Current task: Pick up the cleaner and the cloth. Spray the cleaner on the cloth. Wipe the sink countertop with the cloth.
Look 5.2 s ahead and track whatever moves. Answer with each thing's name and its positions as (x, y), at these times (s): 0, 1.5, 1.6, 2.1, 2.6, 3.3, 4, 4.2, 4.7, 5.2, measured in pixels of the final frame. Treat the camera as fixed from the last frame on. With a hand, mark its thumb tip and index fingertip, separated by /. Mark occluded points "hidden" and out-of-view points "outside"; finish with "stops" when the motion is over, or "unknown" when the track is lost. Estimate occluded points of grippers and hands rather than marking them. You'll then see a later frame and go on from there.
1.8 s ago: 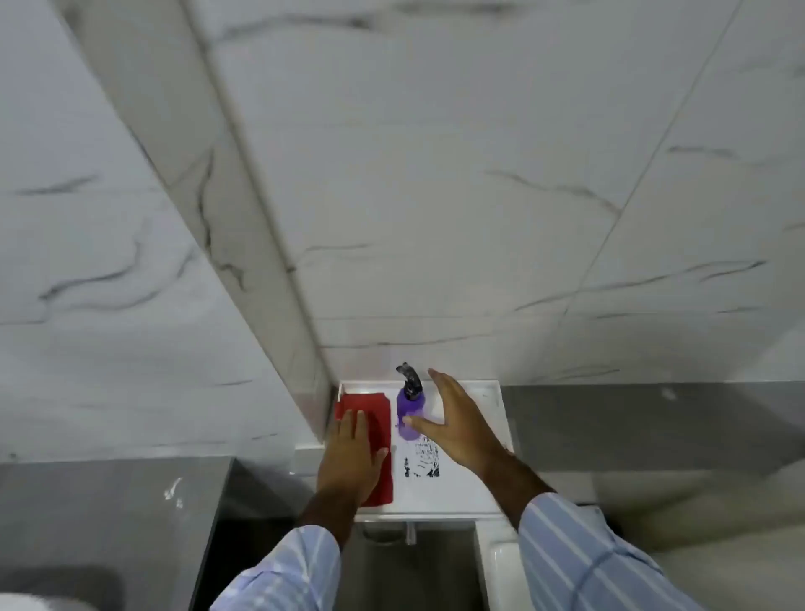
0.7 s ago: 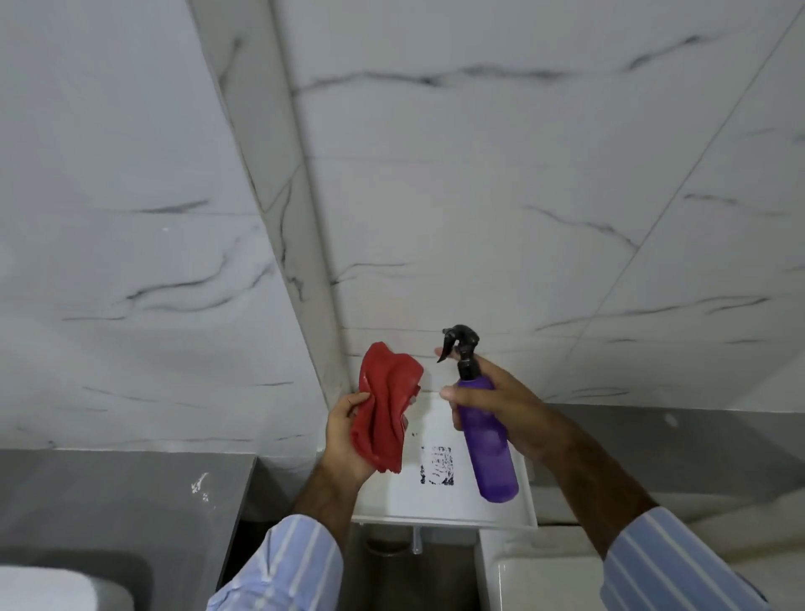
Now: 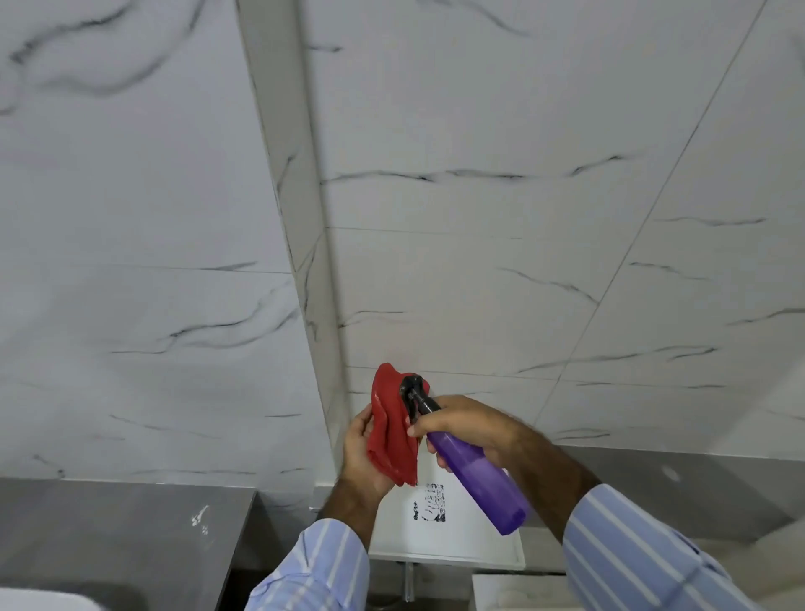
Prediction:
red cloth: (394, 426) (336, 553) (331, 551) (300, 547) (167, 516) (119, 524) (112, 535) (119, 540) (149, 525) (164, 581)
purple spray bottle: (469, 464) (410, 453) (412, 458) (418, 465) stops
left hand: (379, 406)/(404, 404) (325, 532)/(353, 524) (319, 532)/(348, 522) (278, 527)/(314, 511) (136, 512)/(136, 499) (89, 511)/(70, 517) (44, 566)/outside (80, 559)/(14, 577) outside/(56, 603) outside/(62, 604)
right hand: (413, 436)/(419, 432) (399, 452)/(399, 440) (400, 456)/(400, 443) (366, 517)/(376, 531) (159, 504)/(160, 503) (137, 520)/(133, 502) (105, 549)/(110, 516) (109, 560)/(118, 523) (137, 537)/(142, 506) (161, 600)/(154, 563)

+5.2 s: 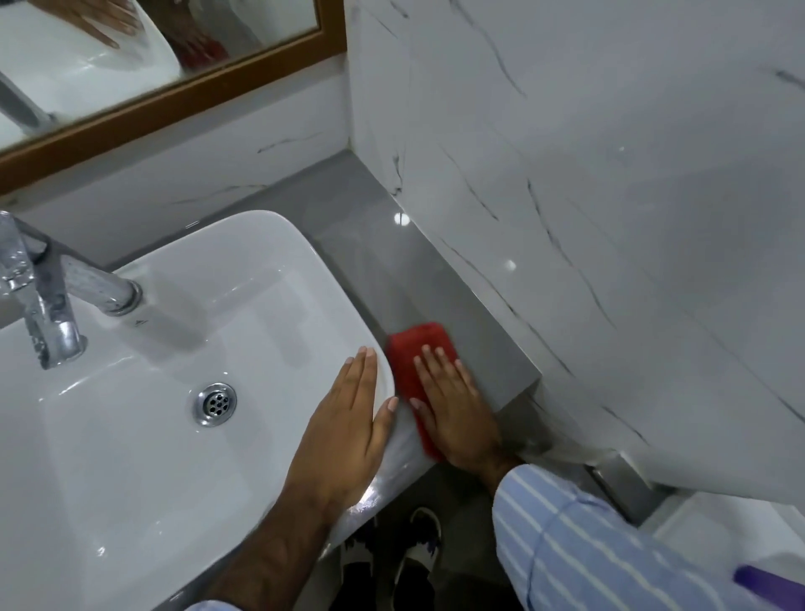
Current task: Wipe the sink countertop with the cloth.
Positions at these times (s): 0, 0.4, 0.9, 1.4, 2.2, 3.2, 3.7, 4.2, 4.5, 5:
red cloth: (424, 380) (425, 391) (419, 431) (357, 499) (265, 570) outside outside outside outside outside
left hand: (394, 400)/(371, 350) (392, 402)/(371, 356) (173, 552)/(172, 498) (172, 548)/(171, 493) outside/(33, 602) outside unknown
right hand: (415, 397)/(425, 357) (420, 407)/(425, 366) (401, 449)/(416, 402) (339, 524)/(359, 465) (242, 595)/(265, 534) outside outside outside outside outside

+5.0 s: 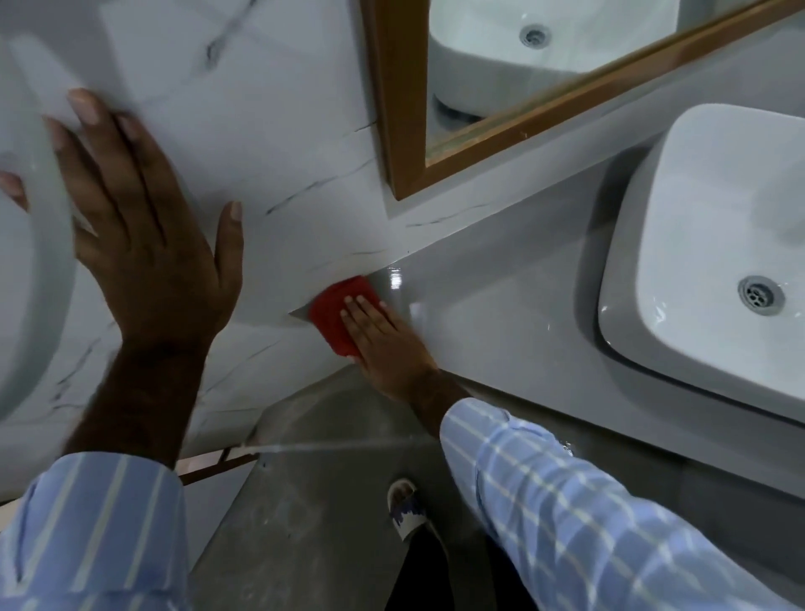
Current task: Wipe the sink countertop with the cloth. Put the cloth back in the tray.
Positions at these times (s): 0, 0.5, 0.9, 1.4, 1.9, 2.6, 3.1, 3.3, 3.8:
red cloth: (347, 320) (478, 322) (424, 331) (461, 342) (470, 350) outside outside outside outside
left hand: (218, 198)/(106, 136) (223, 204)/(116, 146) (249, 212)/(149, 158) (439, 305)/(421, 266) (443, 318)/(434, 303) outside outside outside outside
right hand: (353, 353)/(351, 313) (473, 327)/(496, 292) (423, 346)/(419, 305) (493, 371)/(510, 397) (499, 376)/(497, 380) outside outside outside outside

